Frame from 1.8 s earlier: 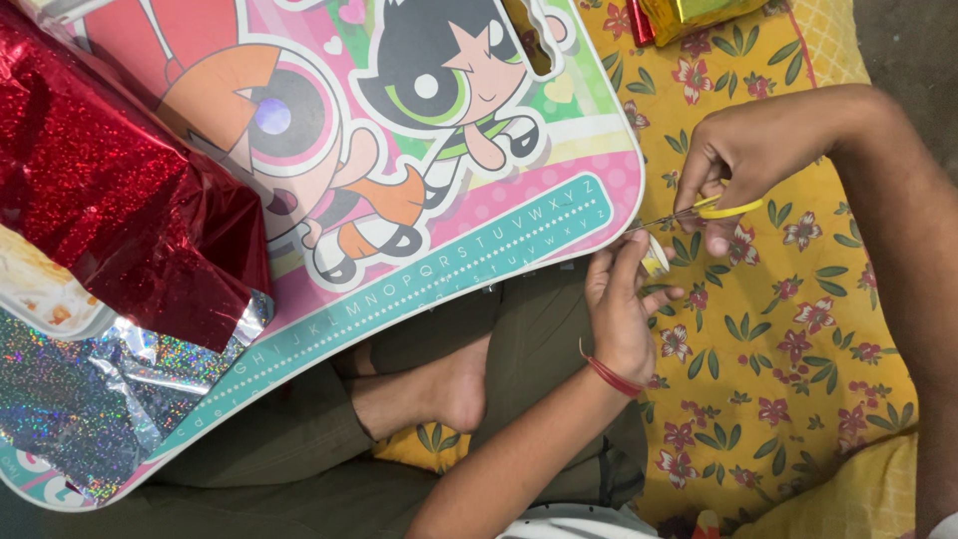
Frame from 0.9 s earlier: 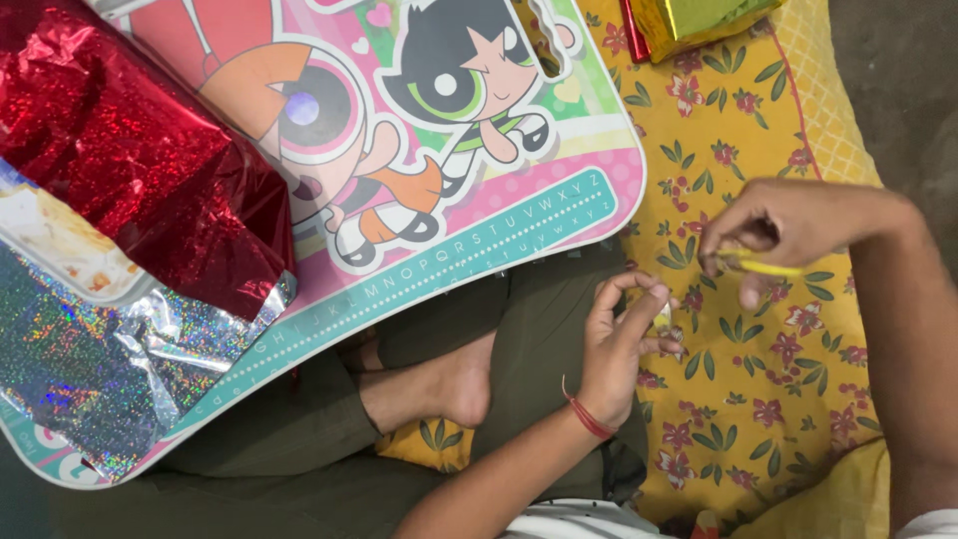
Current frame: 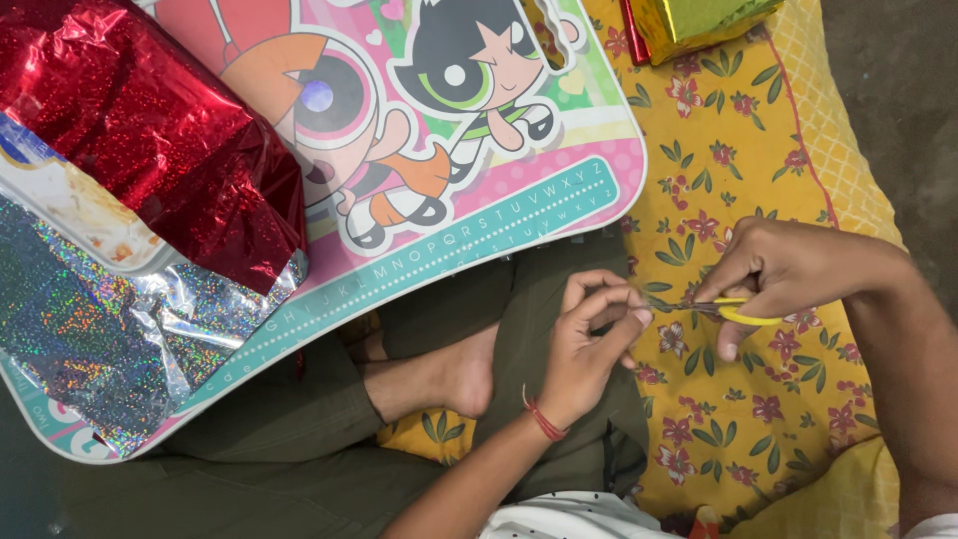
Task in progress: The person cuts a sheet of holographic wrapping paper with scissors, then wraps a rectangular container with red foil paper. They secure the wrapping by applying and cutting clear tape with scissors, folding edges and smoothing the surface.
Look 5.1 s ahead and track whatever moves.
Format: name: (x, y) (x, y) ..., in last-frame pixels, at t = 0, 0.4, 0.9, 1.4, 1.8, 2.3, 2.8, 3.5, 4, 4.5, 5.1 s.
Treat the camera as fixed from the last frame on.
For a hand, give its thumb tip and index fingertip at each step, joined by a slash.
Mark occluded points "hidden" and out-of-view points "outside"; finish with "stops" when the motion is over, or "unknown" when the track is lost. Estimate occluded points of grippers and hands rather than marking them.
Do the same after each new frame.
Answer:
small yellow-handled scissors: (709, 307) (723, 243) (693, 210) (717, 263) (708, 255) (649, 229) (592, 142) (581, 152) (601, 249) (587, 225) (583, 217)
roll of clear tape: (624, 317) (600, 322) (624, 271) (652, 214) (654, 284) (544, 288) (508, 210) (536, 207) hidden hidden hidden
left hand: (643, 319)/(643, 306) (622, 335)/(620, 321) (622, 272)/(615, 252) (623, 260)/(615, 241) (619, 339)/(623, 286) (573, 291)/(568, 259) (546, 197)/(524, 197) (532, 194)/(513, 215) (541, 200)/(534, 208) (543, 201)/(535, 214) (544, 211)/(534, 222)
right hand: (736, 311)/(693, 314) (712, 256)/(697, 228) (719, 229)/(681, 196) (727, 287)/(694, 245) (658, 289)/(667, 251) (611, 248)/(626, 225) (573, 173)/(579, 149) (571, 185)/(591, 148) (579, 270)/(613, 277) (565, 240)/(601, 261) (557, 236)/(611, 250)

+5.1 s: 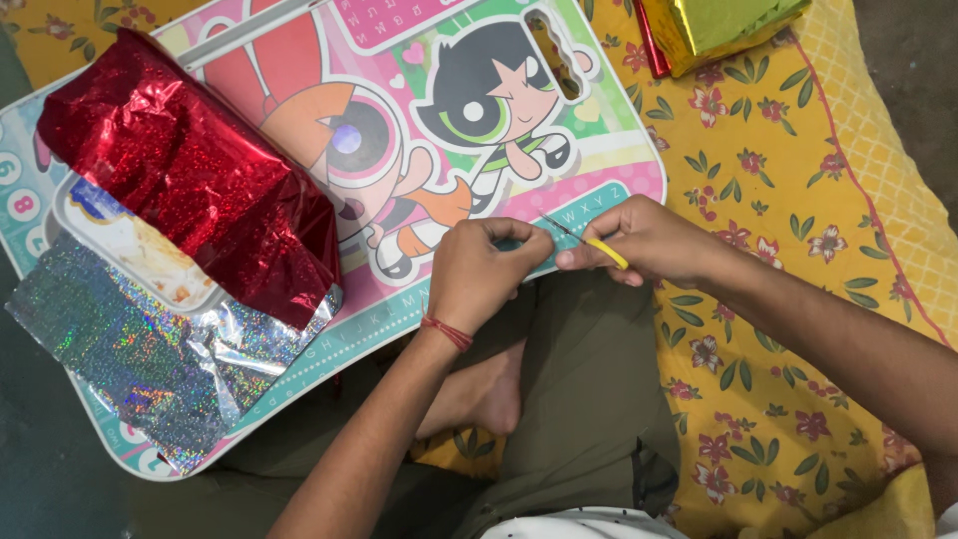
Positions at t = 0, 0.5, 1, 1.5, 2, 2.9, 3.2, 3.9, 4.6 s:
small yellow-handled scissors: (587, 243) (635, 243) (621, 252) (614, 260) (638, 304) (591, 362) (658, 197) (472, 333) (442, 335)
roll of clear tape: hidden hidden hidden hidden hidden (519, 366) (603, 188) (582, 129) (582, 129)
left hand: (547, 239)/(540, 248) (531, 242)/(532, 239) (549, 255)/(553, 238) (561, 238)/(565, 216) (552, 247)/(572, 206) (530, 402)/(511, 354) (486, 427)/(446, 374) (444, 378)/(439, 334) (386, 394)/(380, 350)
right hand: (562, 261)/(616, 273) (596, 258)/(621, 266) (595, 280)/(640, 284) (591, 289)/(643, 285) (615, 349)/(643, 320) (550, 383)/(559, 341) (605, 218)/(628, 191) (475, 371)/(457, 313) (435, 435)/(396, 411)

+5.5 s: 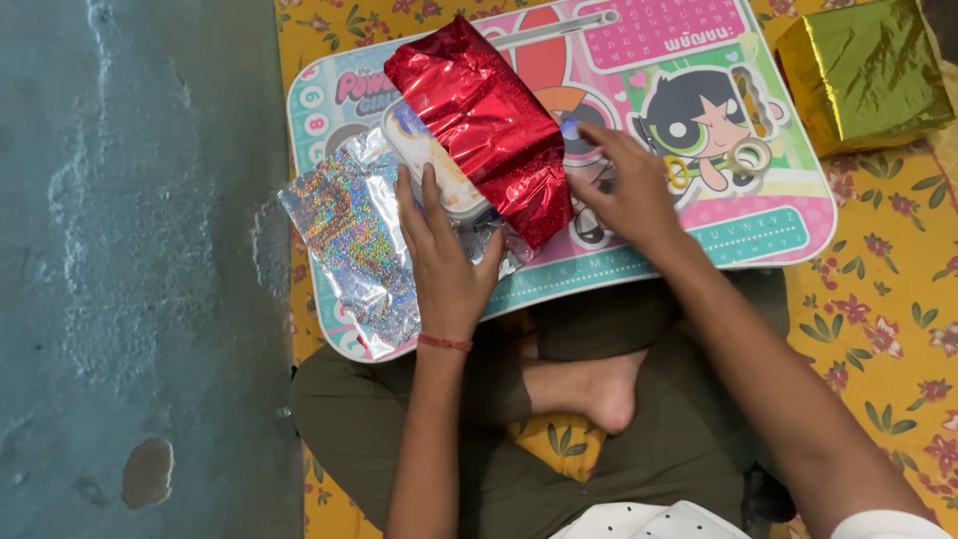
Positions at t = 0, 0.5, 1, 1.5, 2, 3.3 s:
left hand: (501, 232)/(426, 166) (497, 265)/(438, 225) (522, 269)/(503, 231) (599, 278)/(589, 180) outside/(723, 505) (514, 245)/(510, 239)
right hand: (575, 182)/(585, 128) (646, 226)/(661, 181) (752, 286)/(768, 268) (790, 266)/(802, 262) (622, 283)/(631, 274) (554, 182)/(526, 158)

